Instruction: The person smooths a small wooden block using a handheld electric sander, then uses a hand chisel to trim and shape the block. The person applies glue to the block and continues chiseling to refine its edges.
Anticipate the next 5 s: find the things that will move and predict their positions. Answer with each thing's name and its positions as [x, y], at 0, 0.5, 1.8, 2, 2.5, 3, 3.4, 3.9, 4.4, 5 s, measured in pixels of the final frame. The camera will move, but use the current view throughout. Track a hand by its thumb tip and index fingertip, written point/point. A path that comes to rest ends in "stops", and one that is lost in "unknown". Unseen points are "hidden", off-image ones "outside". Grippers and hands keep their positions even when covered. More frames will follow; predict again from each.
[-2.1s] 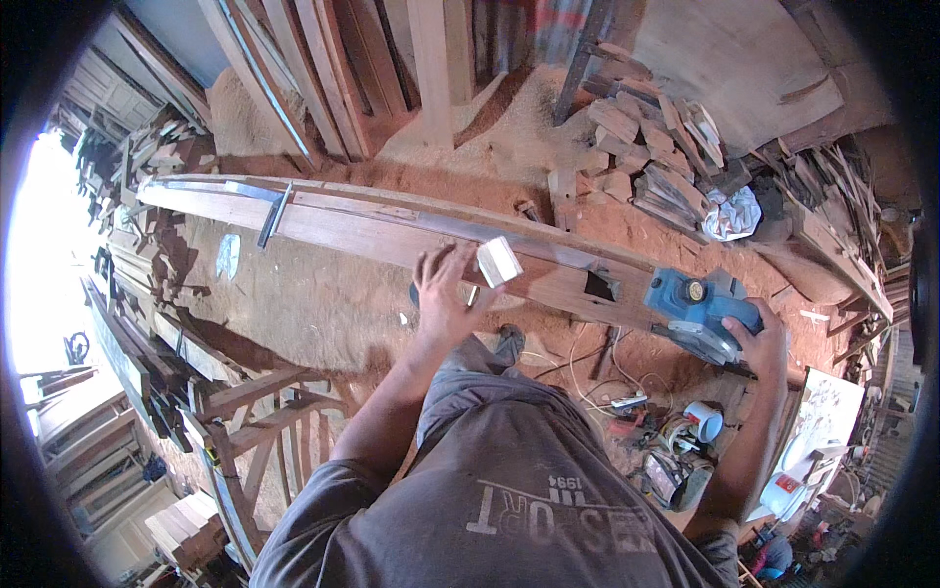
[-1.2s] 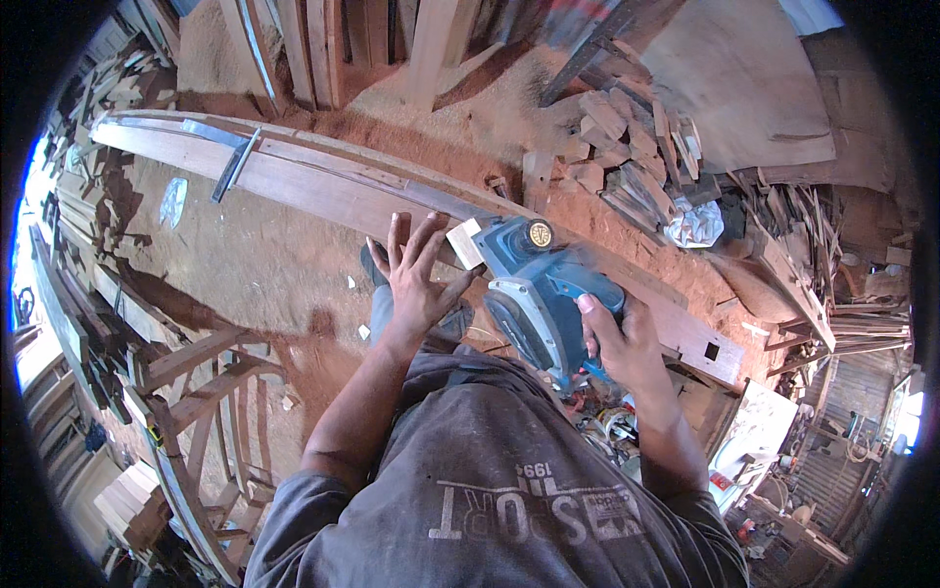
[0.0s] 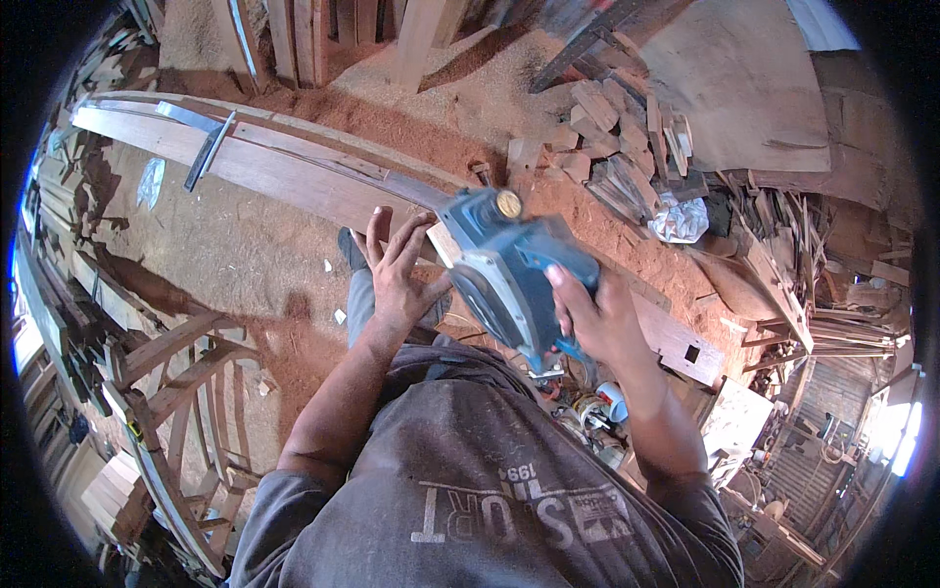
blue electric hand planer: [514, 275] [522, 291] [492, 237] [524, 291] [489, 234] [473, 213] [528, 298] [487, 240] [466, 218] [573, 323]
small striped wooden block: [442, 244] [445, 243] [429, 227] [440, 239] [442, 240] [443, 240] [445, 241] hidden hidden [442, 232]
right hand: [552, 269]/[553, 289] [559, 289]/[558, 308] [525, 224]/[534, 254] [565, 287]/[556, 303] [515, 223]/[521, 238] [499, 190]/[510, 228] [565, 303]/[560, 306] [519, 227]/[522, 245] [497, 196]/[509, 224] [608, 340]/[610, 326]

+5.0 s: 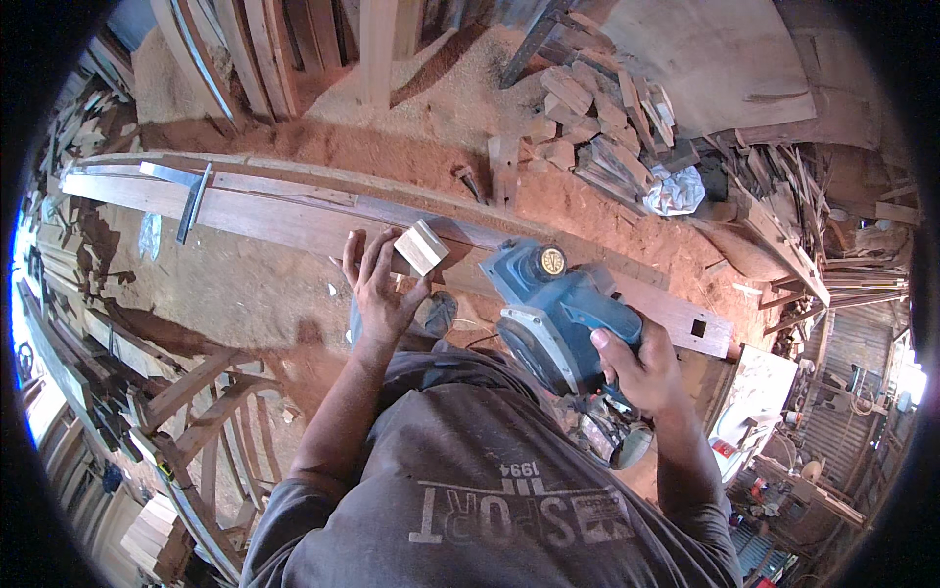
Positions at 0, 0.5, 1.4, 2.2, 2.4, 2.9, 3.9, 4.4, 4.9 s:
blue electric hand planer: [558, 319] [474, 258] [572, 334] [537, 383] [519, 387] [451, 313] [452, 294] stops
small striped wooden block: [421, 247] [412, 247] [428, 248] [384, 324] [369, 348] [343, 361] [367, 364] [454, 371] [579, 272]
left hand: [427, 278]/[400, 238] [432, 279]/[405, 241] [429, 278]/[404, 240] [388, 348]/[363, 306] [367, 362]/[352, 329] [326, 368]/[328, 343] [370, 382]/[368, 353] [442, 389]/[454, 355] [497, 235]/[496, 210]
right hand: [592, 332]/[596, 317] [501, 246]/[512, 266] [605, 352]/[611, 331] [525, 397]/[546, 370] [505, 388]/[527, 365] [448, 331]/[458, 309] [397, 383]/[407, 349] [454, 401]/[480, 356] [572, 303]/[593, 269]

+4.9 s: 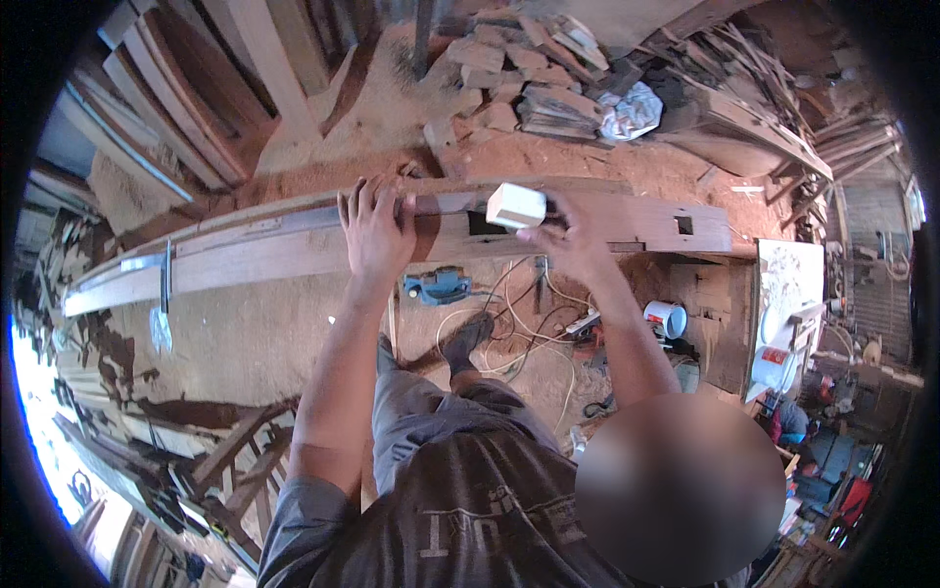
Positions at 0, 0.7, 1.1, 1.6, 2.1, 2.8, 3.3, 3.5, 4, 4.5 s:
small striped wooden block: [515, 207] [498, 219] [497, 219] [495, 217] [482, 220] [483, 215] [492, 217] [493, 216] [496, 221] [499, 225]
left hand: [414, 202]/[403, 180] [415, 197]/[400, 190] [417, 197]/[401, 193] [443, 214]/[431, 183] [468, 244]/[474, 198] [462, 236]/[472, 193] [469, 241]/[455, 186] [415, 228]/[403, 193] [406, 227]/[391, 197] [409, 234]/[392, 200]
right hand: [520, 240]/[532, 200] [514, 240]/[516, 198] [515, 241]/[516, 199] [514, 238]/[516, 195] [544, 203]/[543, 163] [538, 203]/[536, 168] [495, 241]/[489, 194] [504, 239]/[498, 194] [509, 245]/[503, 205] [510, 248]/[505, 209]

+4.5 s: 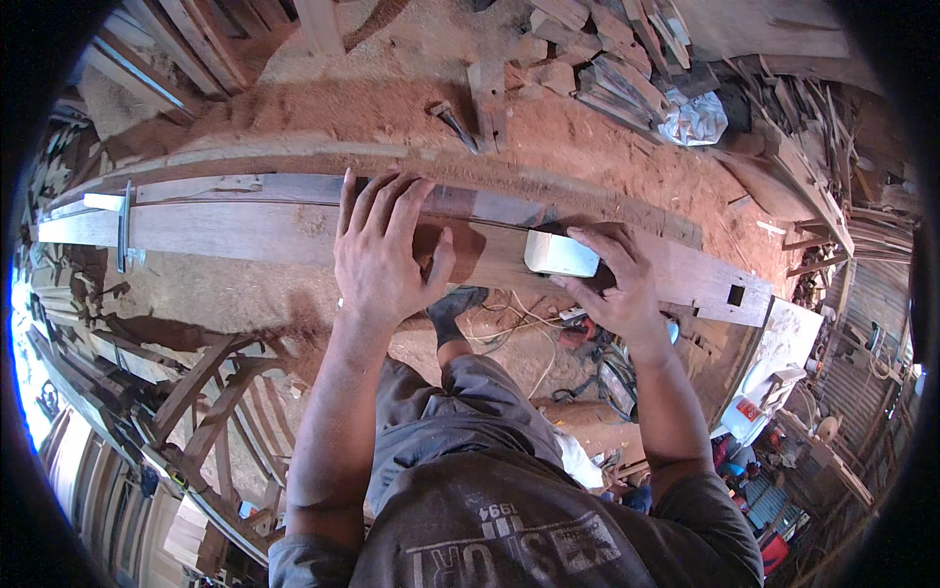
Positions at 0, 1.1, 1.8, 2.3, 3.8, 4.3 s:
small striped wooden block: [561, 254] [650, 265] stops
chisel with frayed wooden handle: [454, 126] [454, 126] [454, 126] [454, 136] [326, 86] hidden
hatchet with wooden handle: [545, 268] [545, 268] [545, 268] [545, 268] [545, 268] [559, 256]
left hand: [439, 230]/[426, 180] [455, 222]/[448, 174] [416, 208]/[404, 171] [414, 277]/[420, 237] [363, 93]/[344, 69] [390, 19]/outside
right hand: [561, 278]/[572, 231] [576, 283]/[573, 272] [570, 82]/[572, 77] [459, 141]/[460, 144] [469, 317]/[465, 320] [516, 272]/[534, 276]

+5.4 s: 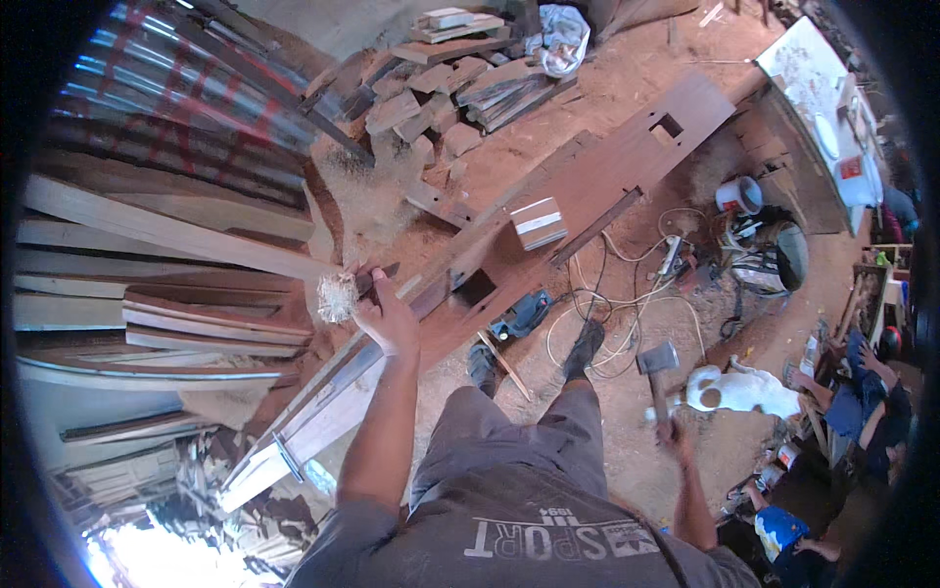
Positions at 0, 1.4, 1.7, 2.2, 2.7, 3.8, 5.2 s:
chisel with frayed wooden handle: [352, 291] [461, 230] [461, 231] [462, 229] [462, 240] [433, 249] [469, 241]
hatchet with wooden handle: [658, 379] [592, 414] [590, 415] [590, 412] [617, 385] [470, 227] [518, 296]
left hand: [374, 270]/[373, 263] [511, 249]/[497, 237] [513, 249]/[496, 237] [510, 245]/[489, 245] [513, 262]/[500, 254] [494, 263]/[478, 265] [521, 265]/[507, 255]
right hand: [657, 427]/[661, 420] [587, 438]/[604, 430] [585, 438]/[603, 430] [584, 438]/[604, 428] [608, 410]/[620, 400] [501, 269]/[543, 249] [563, 311]/[569, 302]

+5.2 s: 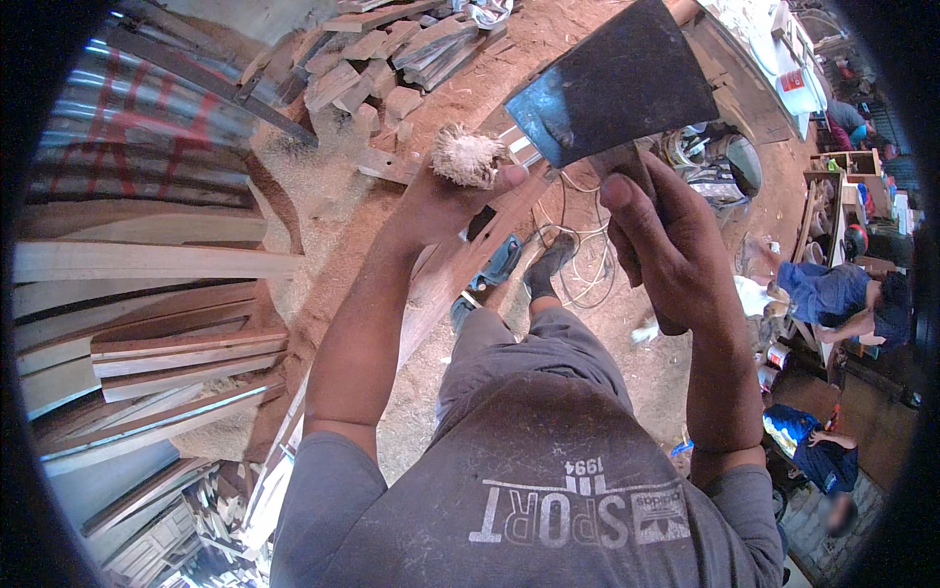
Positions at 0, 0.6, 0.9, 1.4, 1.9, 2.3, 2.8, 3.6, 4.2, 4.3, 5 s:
chisel with frayed wooden handle: [467, 163] [471, 171] [470, 167] [461, 183] [428, 218] [422, 209] [449, 183] [428, 226] [418, 213] [412, 229] [403, 206]
hatchet with wooden handle: [620, 118] [548, 89] [555, 50] [500, 111] [453, 168] [475, 125] [584, 108] [455, 169] [508, 103] [463, 159] [501, 147]
left hand: [526, 175]/[503, 175] [527, 173]/[513, 161] [523, 174]/[512, 164] [509, 193]/[502, 179] [485, 204]/[472, 209] [492, 187]/[477, 199] [507, 182]/[494, 190] [476, 215]/[468, 177] [478, 199]/[473, 172] [483, 203]/[479, 178] [467, 184]/[467, 172]
right hand: [605, 181]/[594, 187] [553, 179]/[577, 173] [567, 130]/[581, 116] [543, 130]/[564, 115] [502, 221]/[538, 184] [513, 215]/[538, 173] [582, 183]/[586, 185] [507, 226]/[539, 196] [516, 214]/[554, 180] [490, 257]/[538, 205] [525, 228]/[557, 196]

